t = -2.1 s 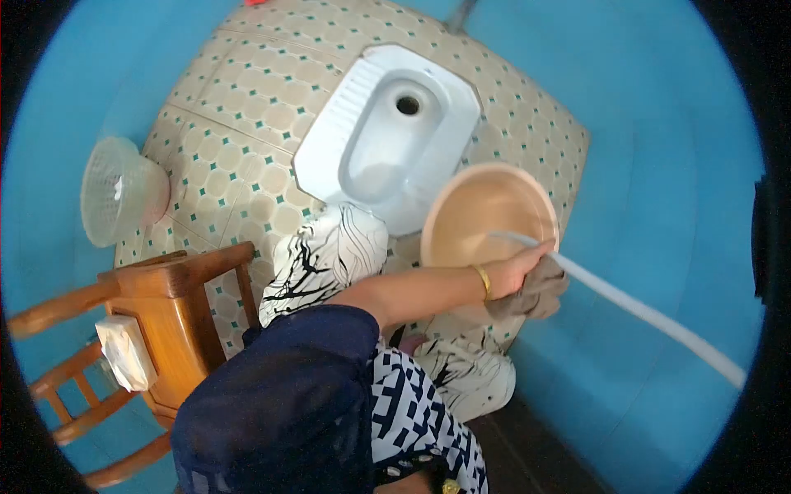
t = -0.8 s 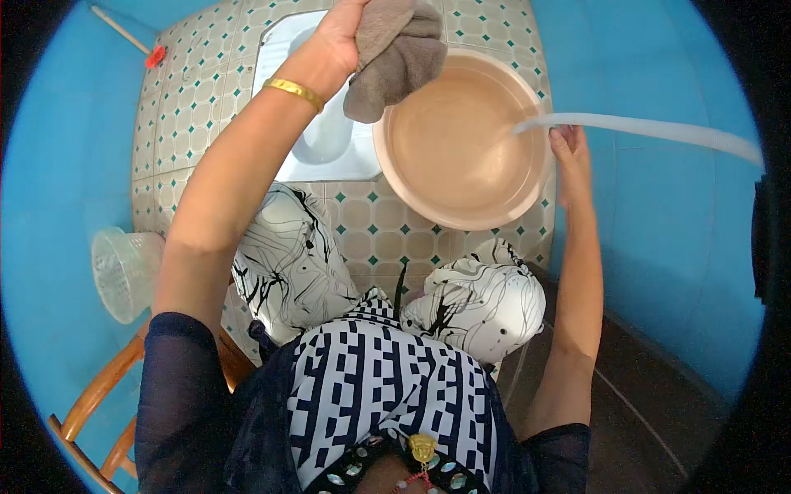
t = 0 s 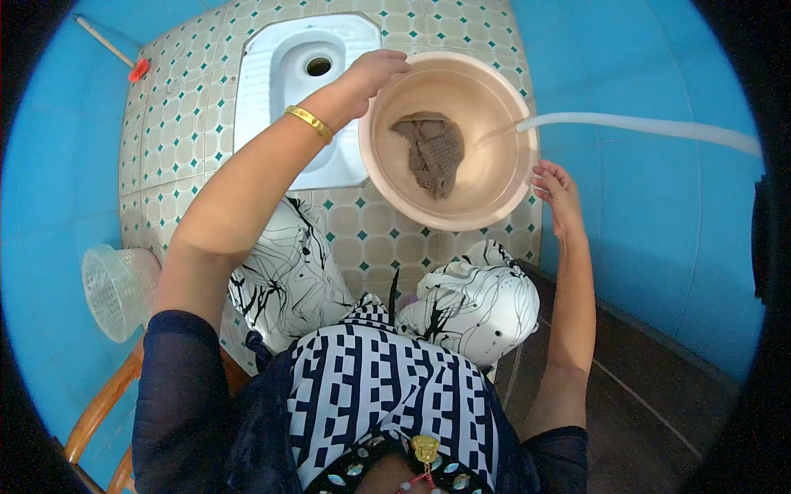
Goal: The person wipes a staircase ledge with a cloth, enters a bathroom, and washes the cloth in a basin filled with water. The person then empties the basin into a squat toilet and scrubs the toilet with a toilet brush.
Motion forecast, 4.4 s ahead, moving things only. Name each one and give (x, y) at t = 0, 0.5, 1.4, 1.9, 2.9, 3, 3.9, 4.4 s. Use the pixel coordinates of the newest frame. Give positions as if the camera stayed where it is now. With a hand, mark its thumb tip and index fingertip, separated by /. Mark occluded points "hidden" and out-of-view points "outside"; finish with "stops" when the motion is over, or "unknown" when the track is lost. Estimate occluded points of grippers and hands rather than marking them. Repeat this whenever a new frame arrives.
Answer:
brown cloth: (433, 149) (433, 149) (433, 149) (428, 149) (404, 158) (425, 177) (416, 153) (455, 90)
left hand: (415, 65)/(409, 58) (415, 71)/(416, 68) (400, 70)/(399, 61) (375, 86)/(370, 90) (377, 106)/(377, 112) (377, 106)/(379, 113) (383, 105)/(378, 114) (387, 108)/(381, 117)
right hand: (545, 172)/(540, 163) (513, 177)/(509, 171) (570, 170)/(565, 161) (455, 146)/(455, 127) (411, 176)/(401, 171) (440, 199)/(430, 195) (401, 166)/(391, 158) (473, 81)/(471, 79)

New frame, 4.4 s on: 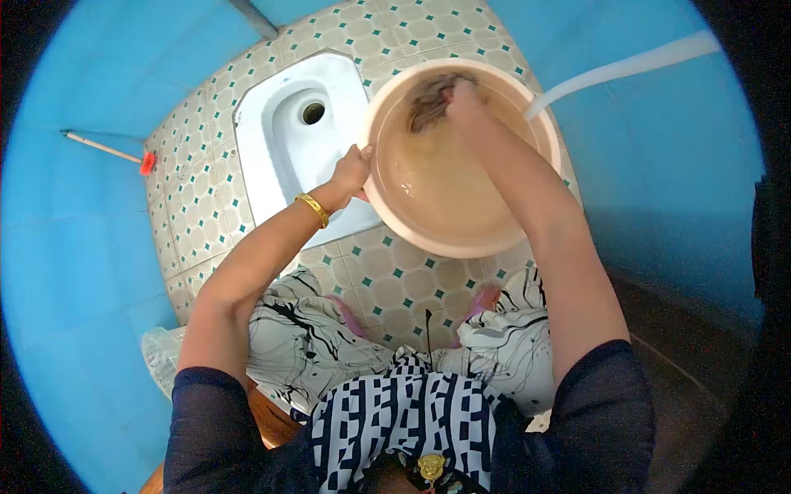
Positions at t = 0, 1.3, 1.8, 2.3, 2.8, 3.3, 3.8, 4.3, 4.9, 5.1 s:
brown cloth: (435, 100) (466, 200) (403, 170) (403, 170) (403, 170) (403, 170) (403, 170) (403, 170) (437, 188) (429, 157)
peach plastic basin: (461, 158) (454, 164) (462, 163) (451, 168) (448, 167) (454, 161) (449, 163) (440, 163) stops
left hand: (369, 146)/(370, 155) (371, 143)/(367, 156) (368, 150)/(365, 156) (367, 154)/(366, 162) (365, 156)/(362, 161) (373, 154)/(369, 160) (383, 172)/(380, 160) (371, 122)/(349, 97) (410, 152)/(420, 148) (401, 160)/(411, 162)
right hand: (454, 81)/(451, 80) (464, 227)/(459, 218) unknown

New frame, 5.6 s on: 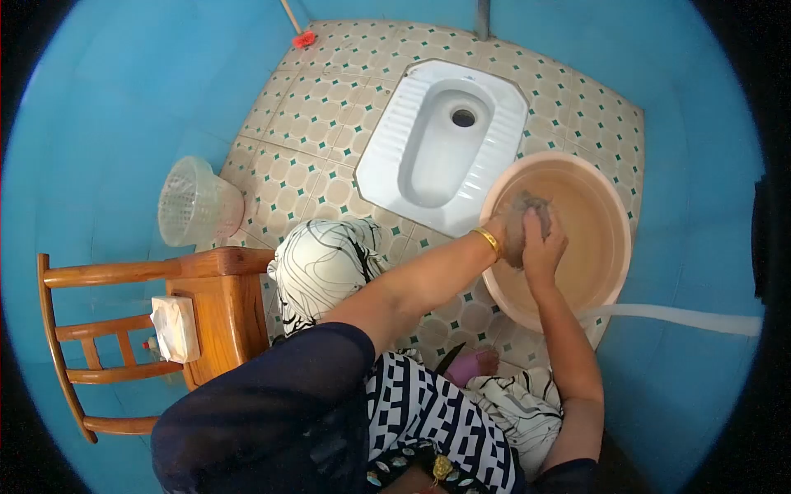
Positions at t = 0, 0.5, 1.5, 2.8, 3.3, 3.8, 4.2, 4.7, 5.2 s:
brown cloth: (524, 220) (543, 236) (527, 222) (556, 222) (572, 251) (581, 209) (599, 236) (541, 260) (538, 246)
left hand: (538, 222)/(550, 221) (529, 195)/(528, 197) (542, 210)/(550, 215) (556, 210)/(570, 209) (567, 223)/(575, 232) (588, 218)/(572, 213) (562, 188)/(552, 184) (552, 231)/(546, 217) (539, 224)/(538, 245)
right hand: (531, 210)/(538, 206) (570, 228)/(582, 229) (528, 212)/(535, 208) (571, 214)/(570, 195) (578, 225)/(578, 230) (566, 228)/(572, 212) (651, 232)/(648, 216) (565, 245)/(578, 235) (547, 235)/(560, 234)

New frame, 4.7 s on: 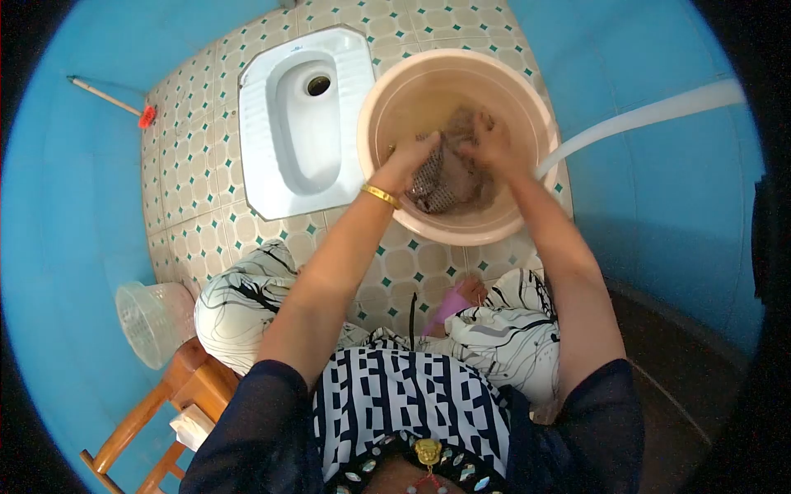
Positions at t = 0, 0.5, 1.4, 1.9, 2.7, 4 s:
brown cloth: (447, 170) (438, 160) (462, 128) (448, 147) (420, 134) (413, 159)
left hand: (441, 135)/(430, 125) (425, 137)/(441, 156) (443, 102)/(458, 102) (416, 137)/(412, 138) (422, 101)/(452, 103) (398, 113)/(430, 114)
right hand: (470, 138)/(478, 121) (445, 141)/(460, 130) (477, 106)/(484, 112) (472, 142)/(487, 129) (414, 124)/(422, 128) (412, 155)/(407, 143)

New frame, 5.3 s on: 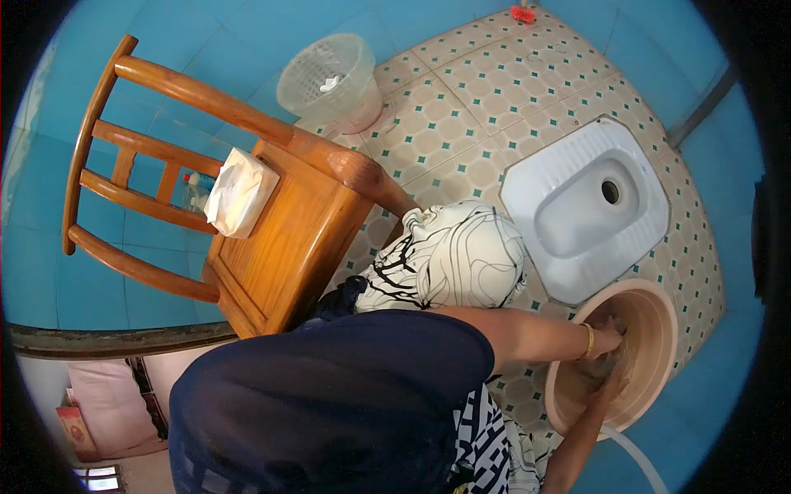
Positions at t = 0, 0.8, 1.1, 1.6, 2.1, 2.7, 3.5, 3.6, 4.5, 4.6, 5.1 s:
brown cloth: (606, 356) (622, 353) (626, 368) (615, 332) (640, 331) (623, 363) (642, 342) (631, 339) (615, 363) (617, 374) (653, 389)
left hand: (618, 334)/(604, 316) (631, 332)/(632, 345) (643, 348)/(642, 346) (625, 323)/(625, 327) (658, 311)/(656, 331) (647, 356)/(641, 357) (647, 332)/(649, 343) (642, 342)/(643, 350) (627, 342)/(621, 356) (631, 341)/(629, 357) (667, 357)/(661, 379)
right hand: (608, 362)/(607, 357) (645, 339)/(644, 333) (632, 359)/(638, 359) (608, 344)/(613, 339) (621, 334)/(629, 336) (628, 370)/(627, 373) (632, 342)/(633, 345) (644, 345)/(641, 349) (617, 383)/(628, 357) (627, 398)/(636, 369) (666, 384)/(671, 362)

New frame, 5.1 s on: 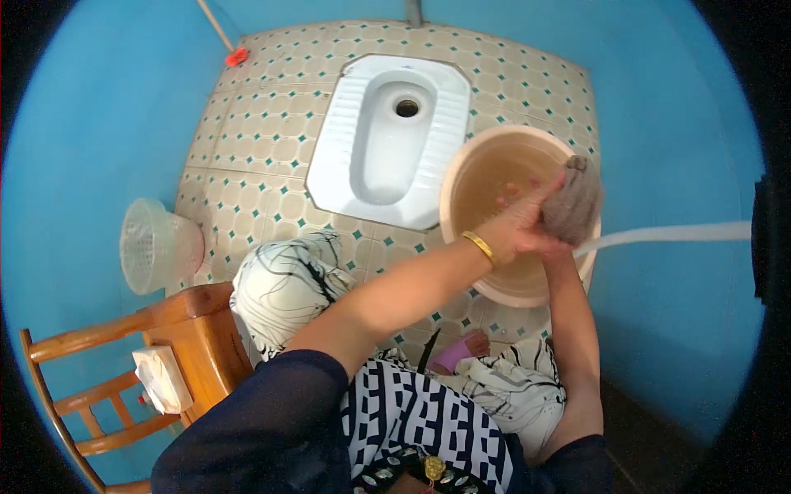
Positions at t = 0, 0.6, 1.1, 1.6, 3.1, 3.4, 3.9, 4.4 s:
brown cloth: (572, 201) (530, 216) (485, 76) (348, 55) (263, 48) (276, 47) (273, 48) (263, 50)
peach plastic basin: (520, 215) (520, 215) (520, 216) (521, 216) (509, 166) (510, 186) (461, 180) (445, 145)
left hand: (548, 169)/(572, 185) (543, 233)/(541, 230) (505, 78)/(502, 87) (335, 37)/(354, 42) (243, 40)/(260, 36) (253, 46)/(274, 43) (253, 42)/(257, 38) (242, 47)/(265, 45)
right hand: (579, 184)/(562, 165) (532, 177)/(530, 174) (561, 242)/(555, 260) (552, 293)/(545, 299) (565, 193)/(562, 194) (566, 228)/(563, 224) (519, 180)/(517, 174) (503, 158)/(500, 147)

